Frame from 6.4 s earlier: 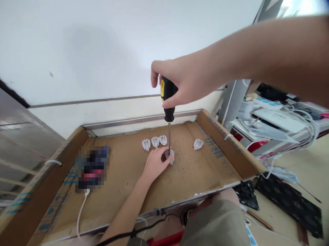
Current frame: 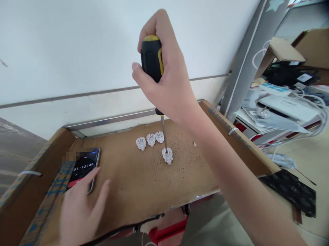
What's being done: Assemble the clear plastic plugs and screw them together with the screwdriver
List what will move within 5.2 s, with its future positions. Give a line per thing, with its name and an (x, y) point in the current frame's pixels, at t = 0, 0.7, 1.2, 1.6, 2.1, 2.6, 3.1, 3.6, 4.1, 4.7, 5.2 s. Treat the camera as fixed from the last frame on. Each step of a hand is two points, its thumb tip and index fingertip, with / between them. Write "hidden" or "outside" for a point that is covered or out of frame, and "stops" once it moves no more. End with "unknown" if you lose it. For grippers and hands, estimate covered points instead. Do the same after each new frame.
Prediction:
black and yellow screwdriver: (159, 108) (167, 112) (185, 151) (195, 171) (204, 189) (201, 184) (202, 183) (202, 183) (232, 159) (212, 151) (182, 142)
clear plastic plug: (168, 156) (167, 160) (167, 160) (175, 162) (167, 138) stops
clear plastic plug: (195, 143) (195, 143) (195, 143) (195, 143) (195, 143) (195, 143) (191, 139) (165, 161) (164, 163) (167, 163) (167, 162)
right hand: (143, 73)/(141, 53) (159, 35)/(159, 53) unknown

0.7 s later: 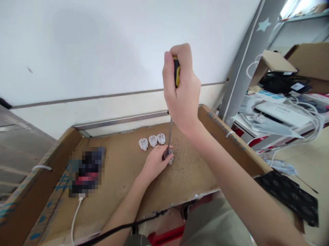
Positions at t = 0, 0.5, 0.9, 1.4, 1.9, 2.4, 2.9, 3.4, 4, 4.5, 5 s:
black and yellow screwdriver: (171, 113) (186, 147) (194, 167) (202, 186) (200, 181) (201, 182) (201, 182) (225, 154) (206, 141) (183, 136) (175, 119)
clear plastic plug: (169, 157) (169, 158) (176, 161) (169, 139) stops
clear plastic plug: (196, 143) (196, 143) (196, 143) (196, 143) (196, 143) (191, 139) (167, 159) (166, 161) (169, 161) stops
left hand: (171, 155)/(173, 150) (173, 157)/(173, 150) (179, 159)/(180, 155) (171, 136)/(169, 131) (176, 135)/(176, 129) (195, 140)/(197, 137) (171, 157)/(173, 149) stops

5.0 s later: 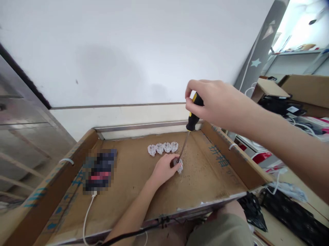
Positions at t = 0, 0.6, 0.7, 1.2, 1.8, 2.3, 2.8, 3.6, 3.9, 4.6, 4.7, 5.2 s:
black and yellow screwdriver: (191, 125) (189, 124) (189, 124) (188, 124) (187, 124) (182, 123) (184, 124) (184, 131) (185, 126) (183, 127) (184, 126) (182, 128)
right hand: (191, 100)/(190, 100) (183, 102)/(181, 102) (185, 104)/(183, 104) (184, 114)/(182, 108) (179, 106)/(184, 106) (177, 111)/(176, 106) (178, 111)/(170, 92) (179, 128)/(180, 122) (170, 113)/(172, 102) (177, 115)/(176, 111) (181, 116)/(176, 111) (174, 117)/(172, 110)

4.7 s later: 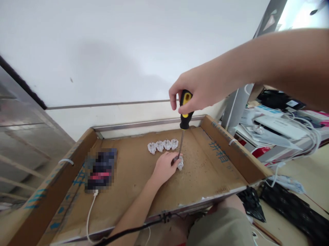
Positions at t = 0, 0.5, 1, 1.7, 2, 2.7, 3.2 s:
black and yellow screwdriver: (185, 123) (182, 126) (187, 125) (189, 116) (188, 116) (186, 123) (193, 124)
right hand: (181, 113)/(176, 108) (173, 114)/(172, 108) (179, 109)/(173, 101) (178, 102)/(179, 99) (181, 101)/(181, 98) (194, 115)/(182, 108) (207, 116)/(197, 109)

